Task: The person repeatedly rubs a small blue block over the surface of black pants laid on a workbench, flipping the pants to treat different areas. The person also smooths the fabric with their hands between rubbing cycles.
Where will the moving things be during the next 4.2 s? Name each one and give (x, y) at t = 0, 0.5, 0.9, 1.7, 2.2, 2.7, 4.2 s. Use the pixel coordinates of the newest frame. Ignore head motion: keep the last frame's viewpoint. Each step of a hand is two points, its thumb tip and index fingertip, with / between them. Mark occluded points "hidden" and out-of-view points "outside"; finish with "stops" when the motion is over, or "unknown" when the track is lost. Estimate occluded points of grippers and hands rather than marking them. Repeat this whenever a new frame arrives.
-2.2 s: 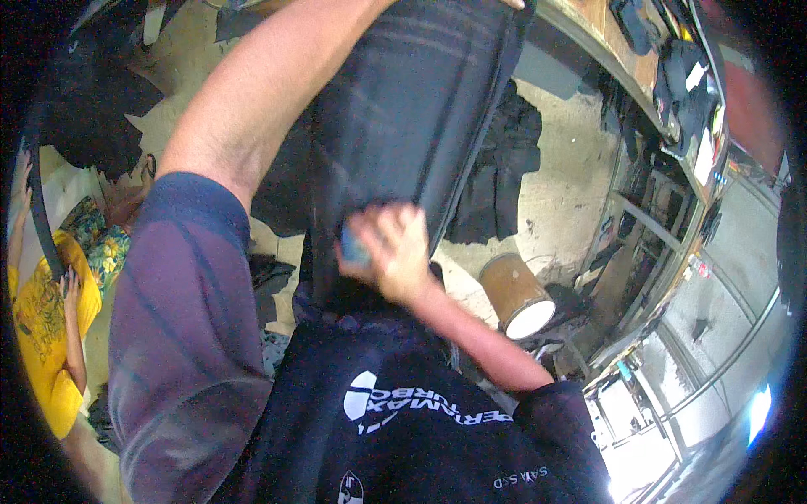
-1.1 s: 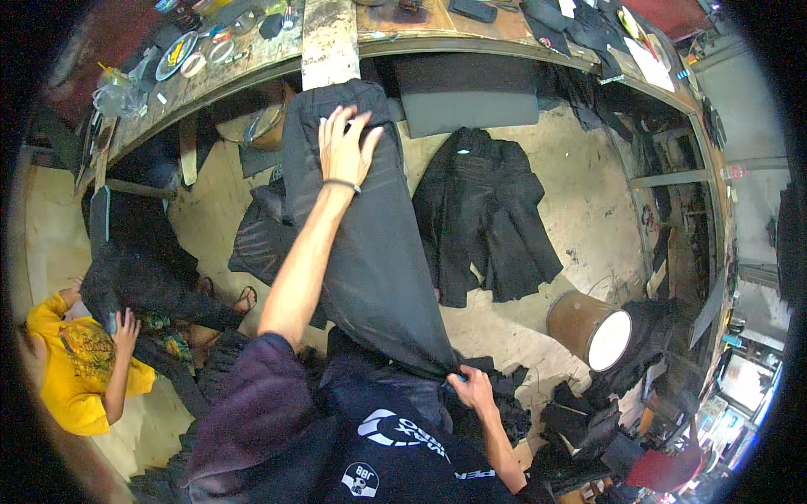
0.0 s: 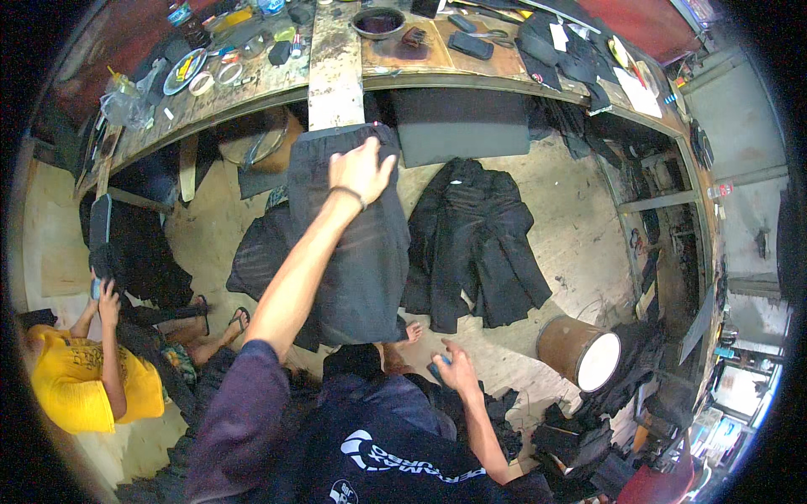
black pants: (357, 239) (353, 244) (343, 287) (349, 220) (351, 229) (350, 226) (362, 199)
small blue block: (440, 367) (412, 321) (375, 326) (339, 159) (350, 166) (408, 225) (351, 301)
left hand: (390, 161)/(374, 153) (401, 191)/(385, 188) (316, 276)/(305, 283) (298, 144)/(296, 153) (356, 363)/(348, 345) (361, 184)/(332, 145) (390, 144)/(358, 138)
right hand: (433, 356)/(444, 342) (411, 308)/(423, 282) (366, 321)/(371, 276) (322, 164)/(341, 131) (333, 172)/(345, 144) (404, 185)/(400, 191) (346, 298)/(340, 272)

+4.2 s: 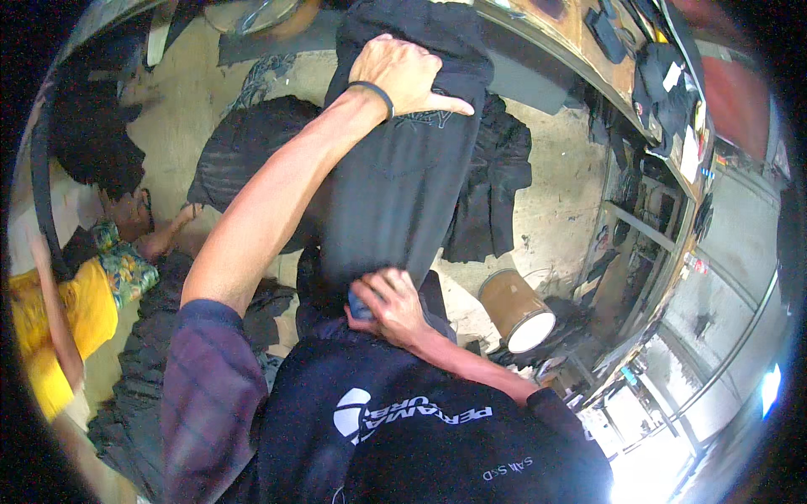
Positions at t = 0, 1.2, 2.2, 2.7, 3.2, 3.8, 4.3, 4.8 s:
black pants: (397, 170) (417, 133) (412, 123) (407, 111) (414, 118) (425, 165) (414, 140) (416, 137)
small blue block: (359, 305) (397, 227) (421, 231) (455, 110) (422, 172) (415, 267) (381, 270) (383, 283)
left hand: (465, 115)/(416, 74) (472, 66)/(422, 40) (442, 1)/outside outside/(406, 1) outside/(400, 2) (453, 119)/(428, 50) (489, 28)/(449, 3) outside
right hand: (351, 294)/(351, 268) (388, 236)/(396, 209) (411, 238)/(415, 199) (433, 138)/(448, 110) (415, 173)/(429, 147) (399, 277)/(429, 232) (371, 273)/(379, 244) (371, 283)/(373, 241)

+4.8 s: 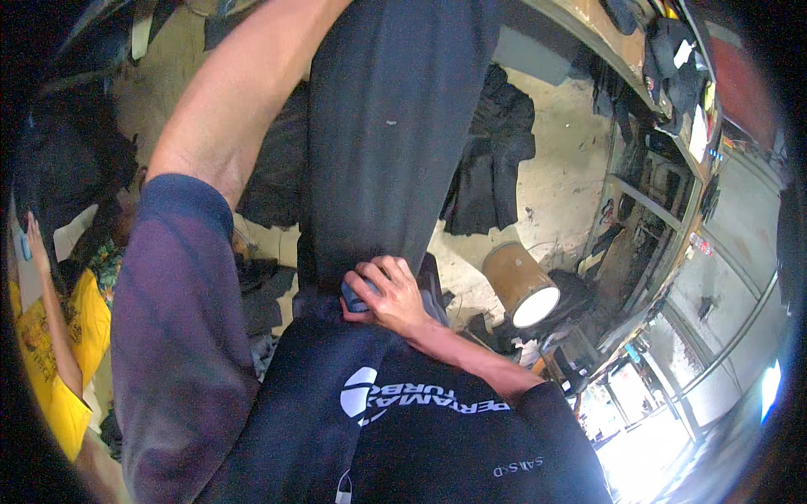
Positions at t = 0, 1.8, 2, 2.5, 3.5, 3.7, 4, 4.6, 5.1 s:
black pants: (391, 126) (382, 110) (387, 154) (361, 236) (367, 209) (371, 192) (363, 200) (382, 214) (380, 193)
small blue block: (356, 296) (383, 309) (389, 306) (392, 338) (412, 308) (378, 302) (388, 348) (386, 328) (414, 258)
left hand: outside outside (323, 71)/(313, 56) (342, 328)/(336, 301) (283, 242)/(288, 234) (308, 153)/(294, 127) (310, 276)/(310, 254) (314, 230)/(303, 204) (321, 263)/(310, 241)
right hand: (345, 295)/(341, 254) (370, 308)/(387, 280) (395, 296)/(397, 271) (382, 330)/(376, 307) (411, 293)/(412, 268) (384, 292)/(383, 271) (379, 336)/(381, 321) (372, 326)/(392, 287) (397, 257)/(426, 204)

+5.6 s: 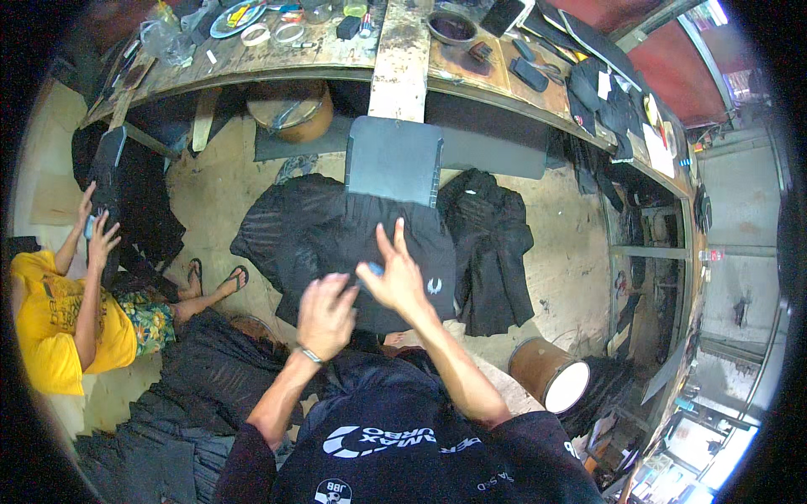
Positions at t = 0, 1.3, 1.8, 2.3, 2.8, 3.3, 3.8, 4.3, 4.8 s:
black pants: (366, 252) (387, 194) (380, 197) (373, 188) (395, 187) (384, 205) (383, 213) (378, 217) (386, 212)
small blue block: (372, 272) (441, 218) (401, 164) (394, 159) (366, 239) (374, 250) (365, 334) (432, 160) (458, 164)
left hand: (350, 308)/(342, 276) (425, 159)/(426, 104) (445, 156)/(427, 127) (452, 150)/(424, 125) (455, 144)/(428, 116) (443, 149)/(408, 123) (406, 128)/(376, 103) (378, 144)/(353, 110) (314, 265)/(314, 251)
right hand: (362, 268)/(385, 225) (437, 193)/(457, 164) (384, 178)/(400, 159) (358, 204)/(367, 181) (359, 239)/(367, 211) (359, 264)/(366, 238) (354, 346)/(364, 316) (407, 169)/(432, 155) (457, 157)/(461, 156)

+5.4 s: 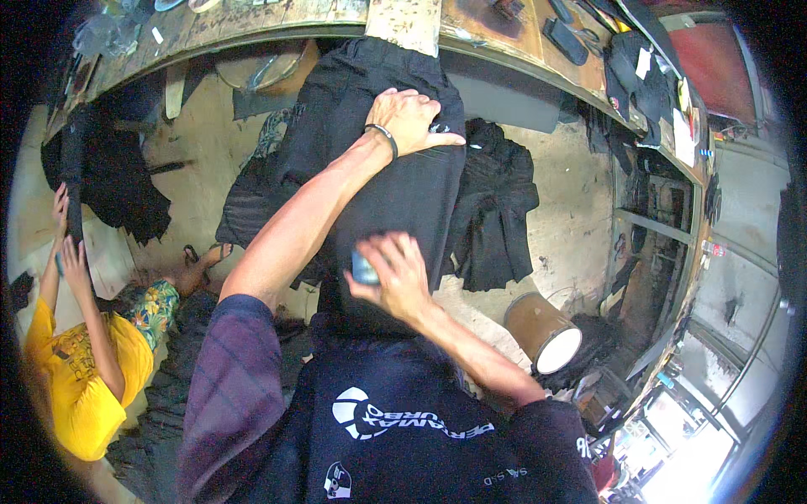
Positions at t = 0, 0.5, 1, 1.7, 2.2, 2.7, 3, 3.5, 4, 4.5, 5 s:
black pants: (388, 195) (378, 191) (399, 194) (394, 196) (387, 201) (381, 160) (384, 162) (380, 220) (391, 189) (393, 174) (391, 159)
small blue block: (364, 267) (378, 217) (373, 304) (353, 285) (418, 267) (404, 182) (427, 180) (433, 152) (385, 288) (381, 287) (370, 200)
left hand: (459, 145)/(421, 118) (463, 142)/(421, 117) (460, 139)/(415, 117) (471, 128)/(425, 105) (461, 123)/(418, 103) (482, 24)/outside (458, 33)/(427, 4) (376, 343)/(369, 320) (351, 124)/(330, 94) (456, 73)/(445, 34) (457, 43)/(428, 30)
right hand: (351, 267)/(360, 237) (358, 280)/(363, 254) (368, 301)/(370, 272) (348, 283)/(350, 249) (396, 275)/(416, 262) (376, 198)/(402, 170) (396, 185)/(430, 165) (406, 154)/(445, 136) (370, 289)/(388, 267) (368, 294)/(378, 267) (362, 234)/(370, 205)

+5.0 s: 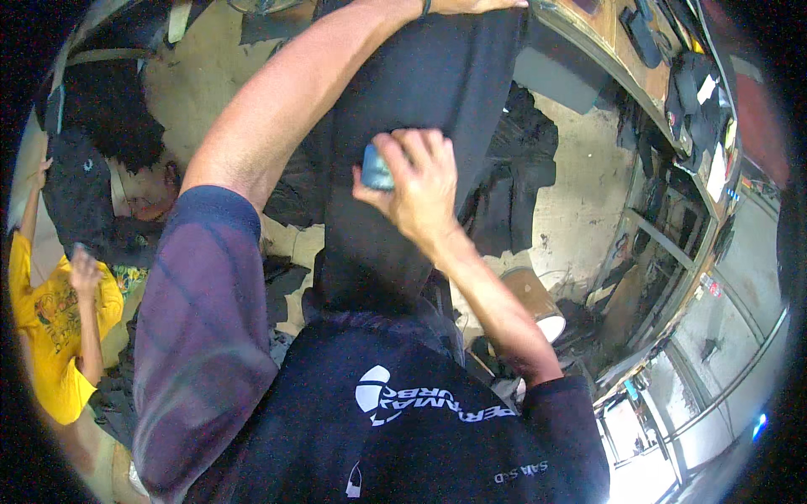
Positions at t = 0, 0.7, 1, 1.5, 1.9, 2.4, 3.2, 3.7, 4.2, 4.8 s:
black pants: (410, 120) (410, 124) (410, 136) (411, 150) (392, 186) (377, 229) (377, 199) (362, 281) (373, 252) (391, 170)
small blue block: (377, 168) (400, 177) (393, 206) (362, 265) (389, 334) (412, 355) (428, 324) (442, 341) (397, 289) (461, 172)
left hand: (520, 3)/outside outside outside outside (490, 28)/outside (445, 192)/(435, 156) (441, 93)/(402, 80) (358, 278)/(331, 280) (352, 187)/(308, 157) (377, 99)/(321, 54)
right hand: (362, 205)/(376, 174) (370, 256)/(374, 231) (371, 221)/(384, 182) (352, 269)/(363, 241) (399, 308)/(401, 282) (416, 343)/(417, 342) (424, 321)/(432, 315) (435, 334)/(449, 320) (389, 280)/(421, 230) (449, 125)/(481, 75)

